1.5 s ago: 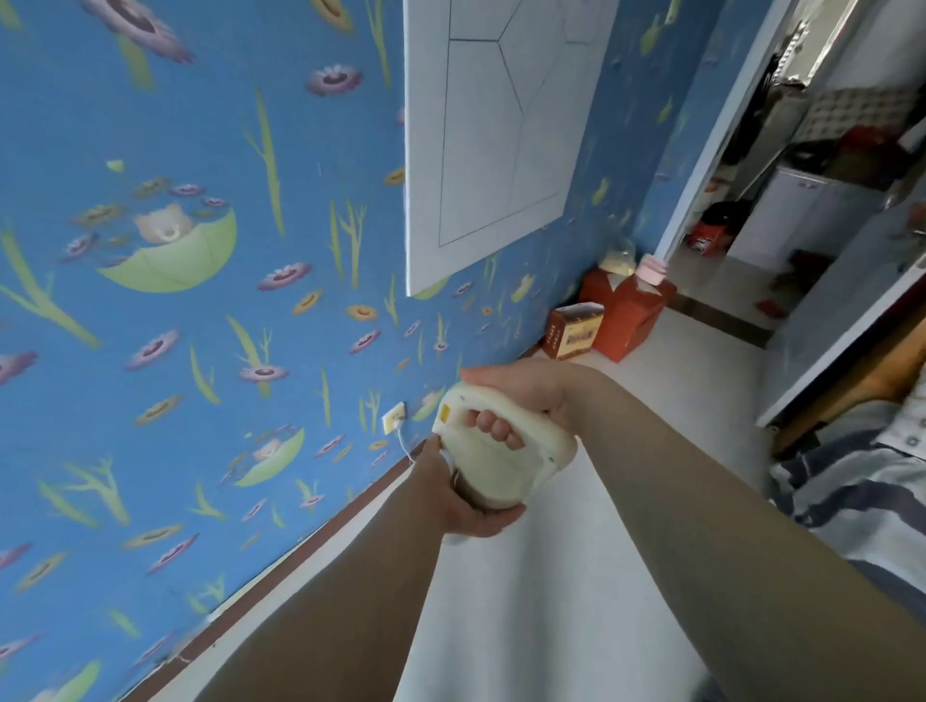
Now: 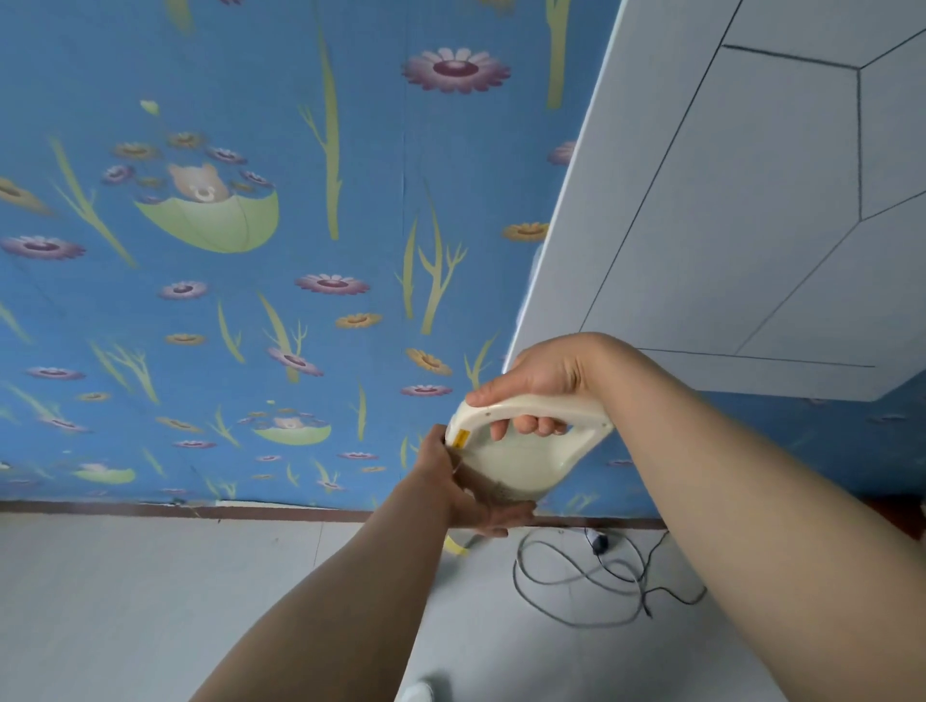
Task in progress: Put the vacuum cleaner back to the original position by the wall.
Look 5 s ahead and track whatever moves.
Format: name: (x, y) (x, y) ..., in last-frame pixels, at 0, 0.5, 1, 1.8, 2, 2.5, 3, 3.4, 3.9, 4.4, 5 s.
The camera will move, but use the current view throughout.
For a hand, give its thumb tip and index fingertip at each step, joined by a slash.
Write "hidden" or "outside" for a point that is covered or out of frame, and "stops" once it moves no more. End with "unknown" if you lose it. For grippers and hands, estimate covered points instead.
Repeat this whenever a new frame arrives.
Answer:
cream stick vacuum cleaner: (518, 452) (543, 437) (520, 426) (489, 377) (491, 369) (504, 372) (499, 369) (493, 366) (511, 370) (521, 376) (507, 367)
left hand: (473, 424)/(500, 473) (493, 431)/(526, 441) (491, 443)/(496, 448) (478, 404)/(485, 399) (490, 397)/(495, 389) (506, 398)/(506, 392) (506, 398)/(505, 393) (496, 403)/(491, 403) (525, 401)/(523, 395) (524, 402)/(536, 400) (519, 385)/(519, 400)
right hand: (466, 401)/(500, 438) (497, 413)/(538, 429) (496, 394)/(536, 409) (473, 340)/(501, 335) (475, 334)/(501, 327) (485, 325)/(517, 320) (488, 301)/(492, 301) (491, 302)/(516, 283) (513, 314)/(534, 318) (525, 322)/(543, 327) (505, 309)/(513, 315)

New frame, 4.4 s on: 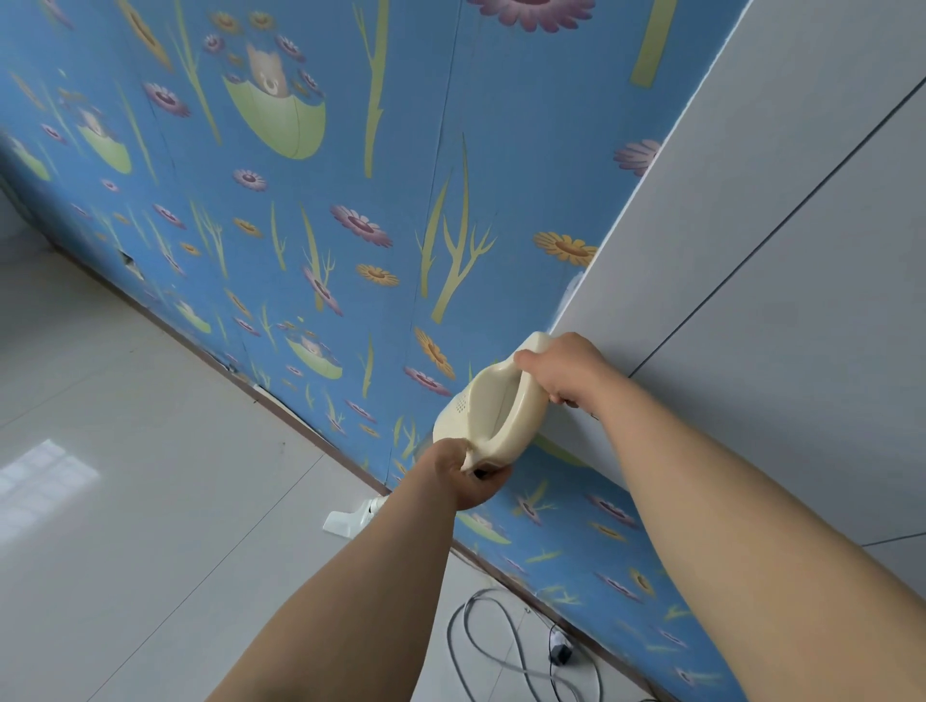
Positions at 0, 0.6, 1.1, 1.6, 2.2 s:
cream stick vacuum cleaner: (489, 414) (482, 396) (488, 404) (492, 406) (493, 440)
left hand: (482, 446)/(493, 450) (483, 422)/(481, 440) (492, 424)/(491, 452) (475, 421)/(463, 447) (443, 361)/(422, 404)
right hand: (523, 356)/(541, 372) (509, 330)/(526, 344) (520, 335)/(531, 351) (526, 337)/(544, 355) (542, 310)/(560, 329)

